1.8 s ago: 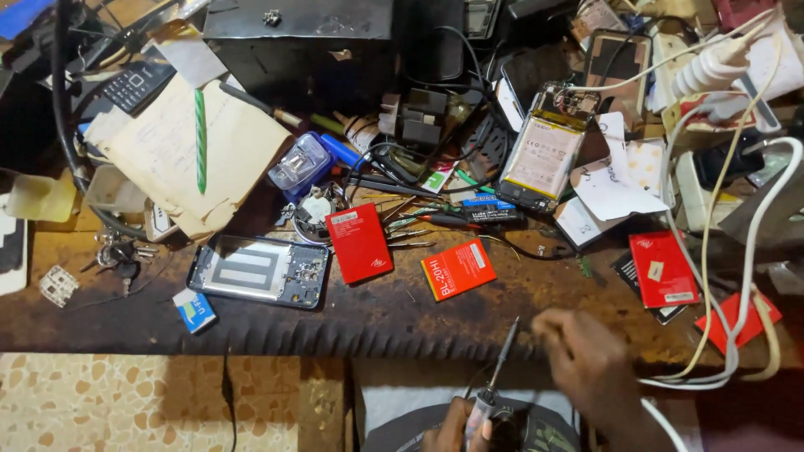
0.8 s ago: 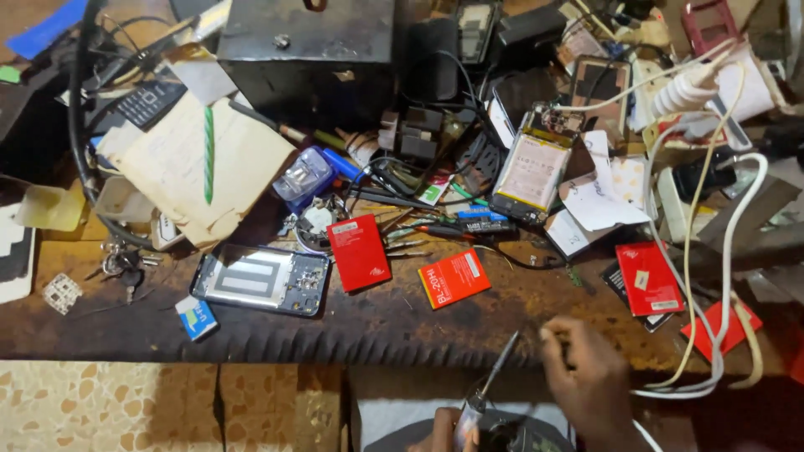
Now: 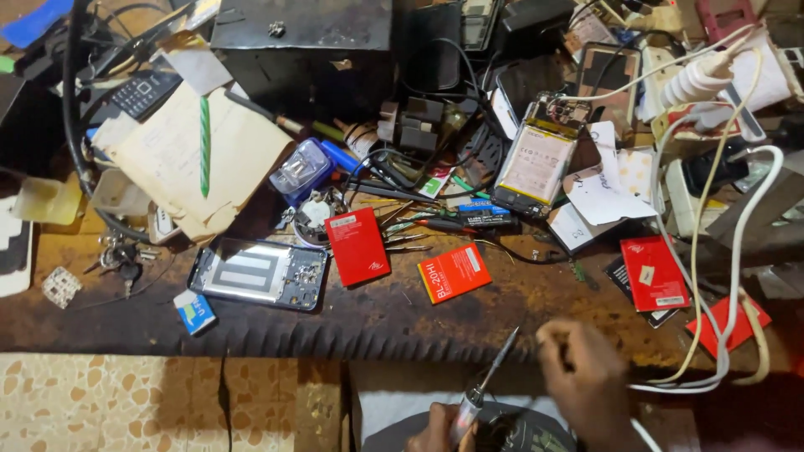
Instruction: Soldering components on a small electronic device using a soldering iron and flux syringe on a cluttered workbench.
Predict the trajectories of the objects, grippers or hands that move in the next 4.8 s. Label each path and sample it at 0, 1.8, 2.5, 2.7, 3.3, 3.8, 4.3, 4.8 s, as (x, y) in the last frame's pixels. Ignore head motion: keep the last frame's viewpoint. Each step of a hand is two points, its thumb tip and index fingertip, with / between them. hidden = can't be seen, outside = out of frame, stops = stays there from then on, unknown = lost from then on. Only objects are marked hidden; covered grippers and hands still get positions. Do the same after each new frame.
soldering iron with translucent handle: (474, 399) (578, 329) (579, 285) (548, 296) (487, 298) (469, 274) (544, 277) (562, 263)
orange-red BL-20HI phone battery: (454, 272) (454, 272) (454, 272) (454, 272) (454, 272) (450, 279) (474, 286) (490, 283)
thin solder wire: hidden hidden hidden hidden hidden hidden (455, 252) (473, 235)
left hand: (472, 413)/(462, 422) (608, 358)/(606, 350) (423, 335)/(418, 323) (384, 315)/(384, 289) (402, 297)/(399, 290) (381, 308)/(380, 307) (435, 287)/(423, 293) (471, 268)/(471, 273)

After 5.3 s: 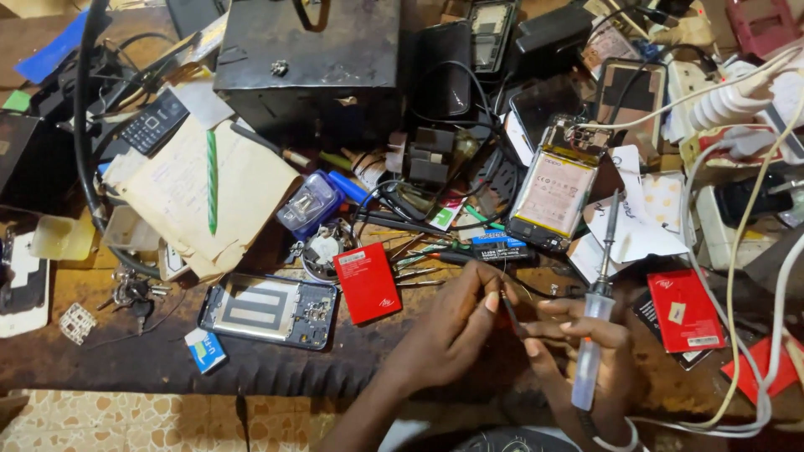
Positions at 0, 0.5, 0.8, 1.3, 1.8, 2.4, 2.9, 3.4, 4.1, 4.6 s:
soldering iron with translucent handle: (599, 303) (634, 314) (752, 297) (702, 293) (669, 300) (669, 300) (663, 300) (662, 299) (673, 317) (677, 320)
orange-red BL-20HI phone battery: (511, 314) (520, 307) (520, 305) (524, 306) (525, 312) stops
thin solder wire: (505, 266) (520, 255) (525, 245) (531, 245) (529, 251) (525, 253) stops
left hand: (494, 292)/(496, 305) (503, 281)/(507, 289) (507, 277)/(510, 287) (514, 279)/(516, 290) (507, 287)/(511, 293) stops
right hand: (531, 346)/(568, 328) (651, 311)/(587, 335) (770, 330)/(749, 314) (727, 310)/(718, 275) (708, 291)/(680, 284) (703, 285)/(678, 285) (696, 292)/(676, 286) (698, 288)/(675, 283) (691, 295)/(654, 317) (692, 272)/(666, 295)

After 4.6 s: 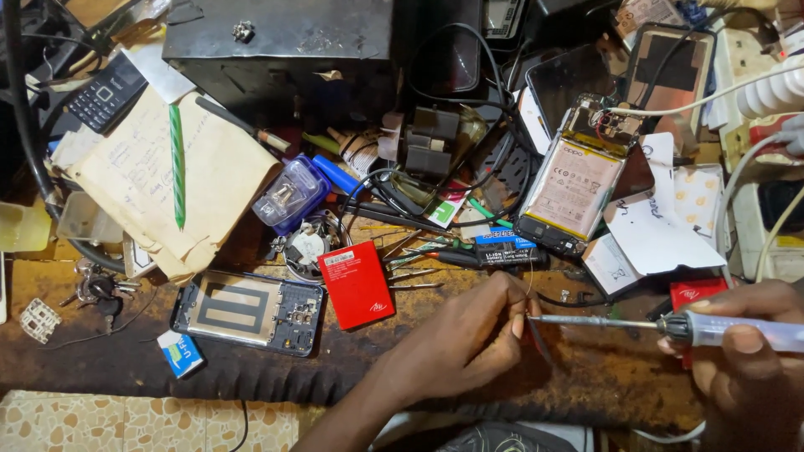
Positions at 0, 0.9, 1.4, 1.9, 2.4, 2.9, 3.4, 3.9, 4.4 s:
soldering iron with translucent handle: (691, 328) (589, 303) (617, 317) (613, 346) (716, 320) (667, 292) (620, 245) (608, 248) (605, 245)
orange-red BL-20HI phone battery: (536, 336) (537, 339) (530, 339) (525, 343) (530, 352) (470, 354) (478, 342) stops
thin solder wire: (530, 276) (540, 277) (535, 285) (546, 309) (542, 293) (517, 290) (492, 287) stops
left hand: (519, 323)/(515, 325) (520, 323)/(525, 326) (520, 324)/(523, 322) (518, 331)/(515, 333) (512, 332)/(522, 337) (463, 327)/(458, 337) (468, 324)/(460, 327) (462, 329)/(463, 327) (460, 332)/(463, 328)
right hand: (713, 278)/(680, 300) (534, 344)/(571, 346) (533, 373)/(598, 359) (523, 365)/(583, 375) (736, 333)/(651, 353) (702, 285)/(674, 269) (633, 225)/(616, 228) (617, 227)/(605, 234) (612, 227)/(599, 234)

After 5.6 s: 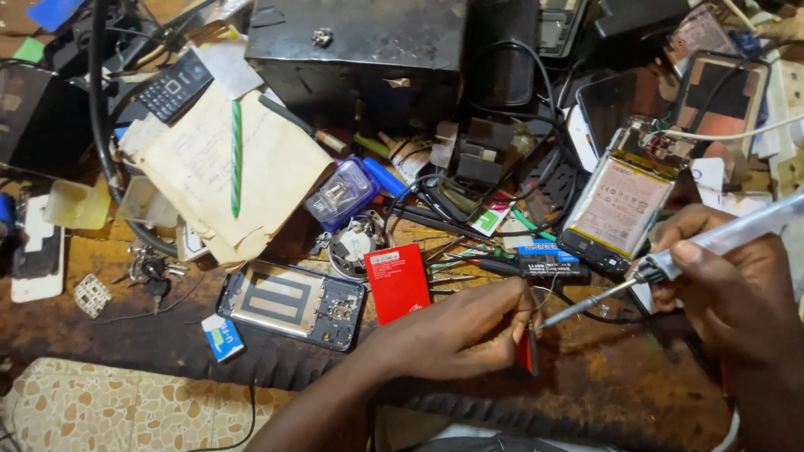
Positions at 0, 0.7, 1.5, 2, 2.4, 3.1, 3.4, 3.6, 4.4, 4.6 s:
soldering iron with translucent handle: (661, 266) (656, 264) (656, 265) (654, 264) (655, 264) (651, 265) (678, 266) (668, 266) (663, 273) (662, 273)

